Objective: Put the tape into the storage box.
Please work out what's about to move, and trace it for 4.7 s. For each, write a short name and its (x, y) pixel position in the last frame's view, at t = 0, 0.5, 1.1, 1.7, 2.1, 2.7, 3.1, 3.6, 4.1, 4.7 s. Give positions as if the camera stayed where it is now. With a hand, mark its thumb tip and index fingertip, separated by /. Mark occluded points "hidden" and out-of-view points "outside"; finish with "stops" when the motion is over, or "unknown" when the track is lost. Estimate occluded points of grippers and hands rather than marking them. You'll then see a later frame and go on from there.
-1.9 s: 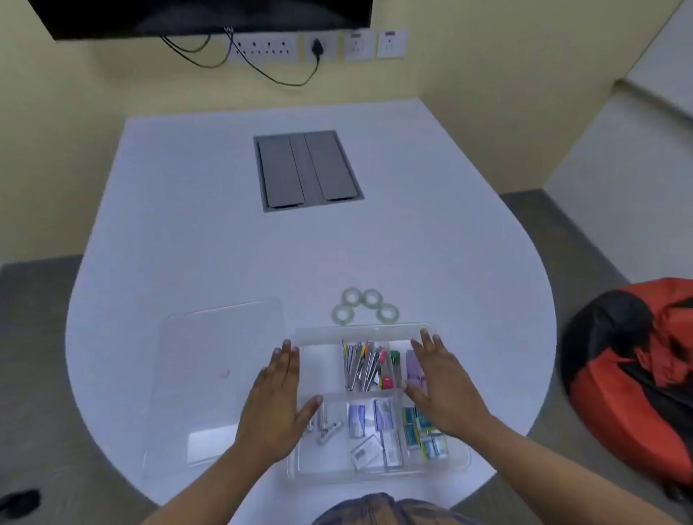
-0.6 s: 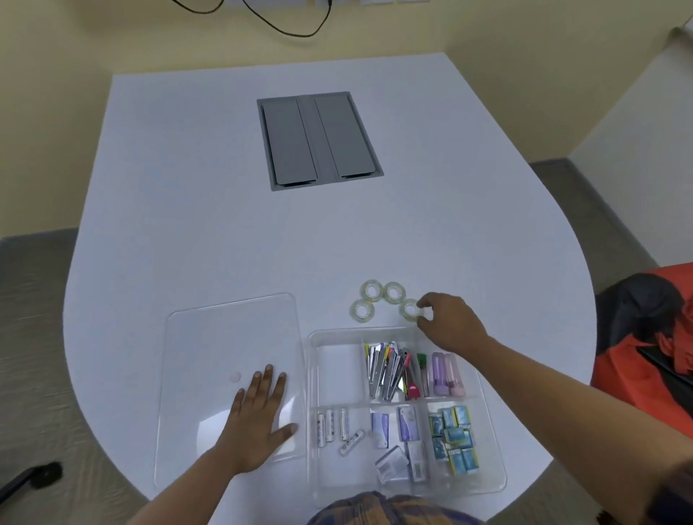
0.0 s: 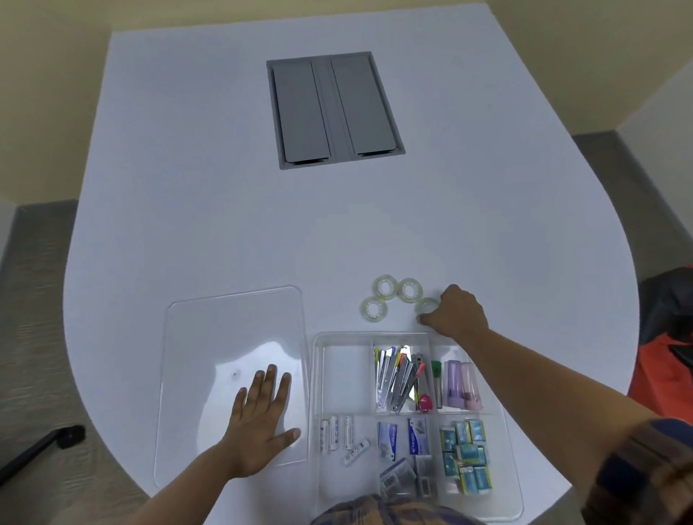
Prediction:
clear tape roll: (429, 310) (385, 333) (355, 393) stops
clear tape roll: (374, 310) (374, 310) (374, 310) (374, 310) (374, 310) (370, 299) (367, 292) (352, 366) (347, 380) (347, 380)
left hand: (298, 427)/(286, 373) (298, 429)/(287, 373) (298, 428)/(284, 374) (308, 372)/(300, 344) (389, 335)/(377, 301) (399, 334)/(385, 305) (365, 304)/(380, 296) (347, 390)/(350, 381) (355, 383)/(355, 362) (358, 348)/(347, 313)
right hand: (416, 318)/(443, 303) (379, 351)/(384, 323) (380, 396)/(365, 388) (394, 371)/(406, 325) (398, 367)/(407, 326) (399, 367)/(407, 325) (399, 367)/(407, 325) (400, 367)/(408, 326) (398, 368)/(406, 326) (410, 301)/(419, 279)

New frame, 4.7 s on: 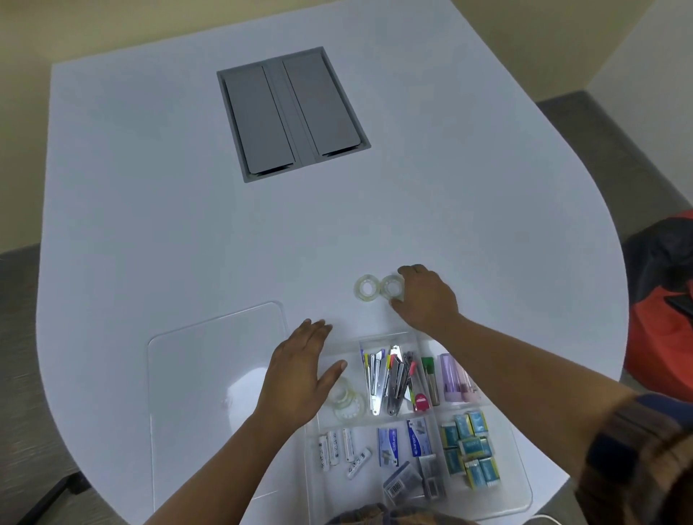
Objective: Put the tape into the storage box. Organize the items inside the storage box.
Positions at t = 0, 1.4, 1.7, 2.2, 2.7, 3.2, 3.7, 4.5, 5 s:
clear tape roll: (393, 287) (342, 365) (342, 365) (342, 365) (342, 365) (342, 365) (342, 365) hidden hidden
clear tape roll: (367, 288) (367, 288) (367, 288) (366, 291) (335, 386) (330, 405) (317, 417) hidden hidden
left hand: (342, 359)/(328, 323) (290, 394)/(257, 359) (288, 394)/(253, 360) (289, 393)/(254, 361) (289, 395)/(252, 361) (292, 406)/(276, 377) (321, 450)/(312, 407) (324, 395)/(346, 366) (355, 379)/(336, 370)
right hand: (394, 300)/(400, 275) (355, 335)/(356, 322) (367, 305)/(371, 276) (361, 305)/(369, 278) (339, 402)/(330, 364) (332, 416)/(331, 390) (393, 434)/(395, 383) (413, 457)/(400, 399) (411, 451)/(398, 399)

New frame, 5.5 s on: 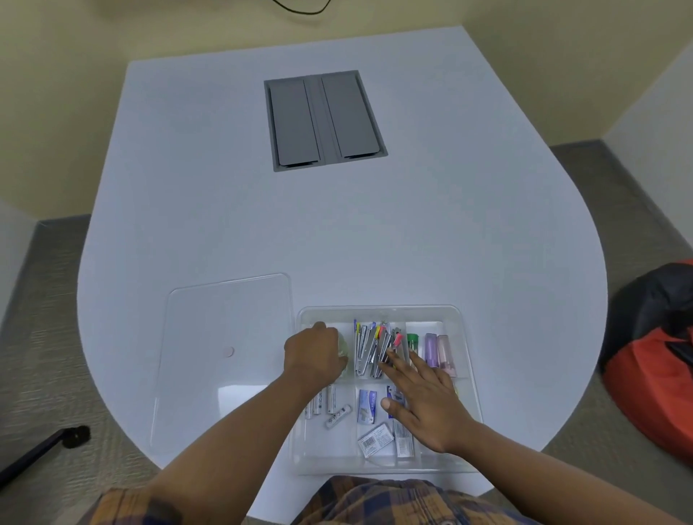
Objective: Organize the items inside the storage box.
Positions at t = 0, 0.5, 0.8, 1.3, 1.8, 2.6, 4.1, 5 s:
left hand: (345, 351)/(333, 339) (332, 347)/(328, 342) (333, 343)/(329, 332) (341, 343)/(332, 327) (342, 353)/(327, 336) (326, 352)/(329, 345) (352, 363)/(333, 344) (320, 367)/(325, 369)

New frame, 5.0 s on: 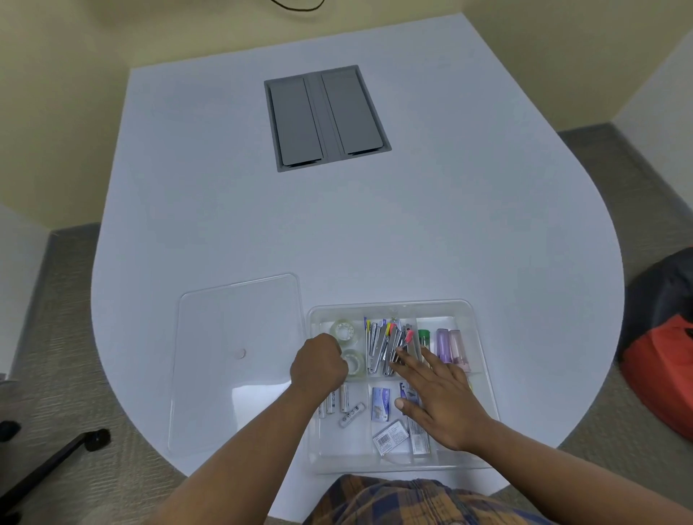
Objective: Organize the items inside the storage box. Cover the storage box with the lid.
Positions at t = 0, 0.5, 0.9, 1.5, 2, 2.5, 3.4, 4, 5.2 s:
clear plastic lid: (239, 358) (239, 358) (239, 358) (233, 329) (311, 259) (402, 328) (400, 381) (383, 355) (380, 345)
clear compartment storage box: (397, 382) (397, 382) (397, 382) (397, 382) (397, 382) (397, 382) (401, 387) (384, 361) (381, 350)
left hand: (332, 366)/(337, 367) (260, 367)/(261, 364) (211, 432)/(169, 442) (173, 387)/(163, 383) (229, 324)/(225, 327) (304, 360)/(317, 342) (321, 399)/(307, 387) (309, 376)/(294, 366) (299, 371)/(307, 288)
right hand: (398, 397)/(392, 359) (398, 400)/(393, 359) (396, 407)/(393, 359) (392, 405)/(392, 361) (410, 330)/(412, 320) (501, 334)/(485, 329) (486, 383)/(481, 380) (477, 366)/(475, 349) (455, 377)/(448, 288)

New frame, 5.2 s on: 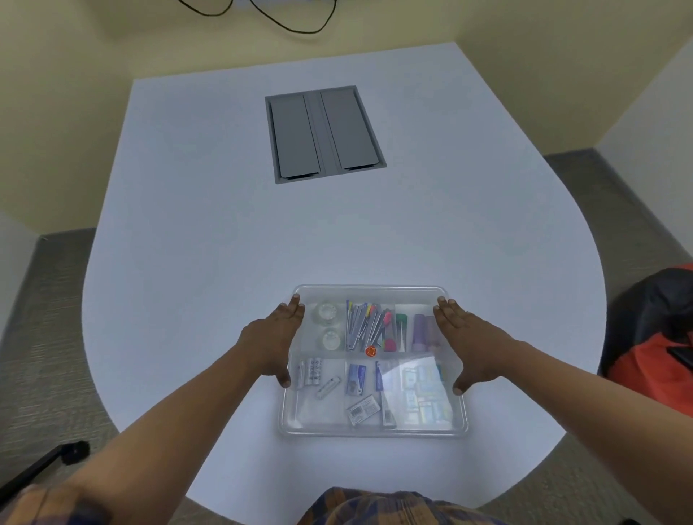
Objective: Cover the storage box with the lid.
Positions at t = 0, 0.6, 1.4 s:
left hand: (292, 379)/(302, 296) (295, 425)/(300, 331) (321, 363)/(301, 293)
right hand: (445, 388)/(439, 300) (445, 434)/(447, 330) (411, 348)/(438, 294)

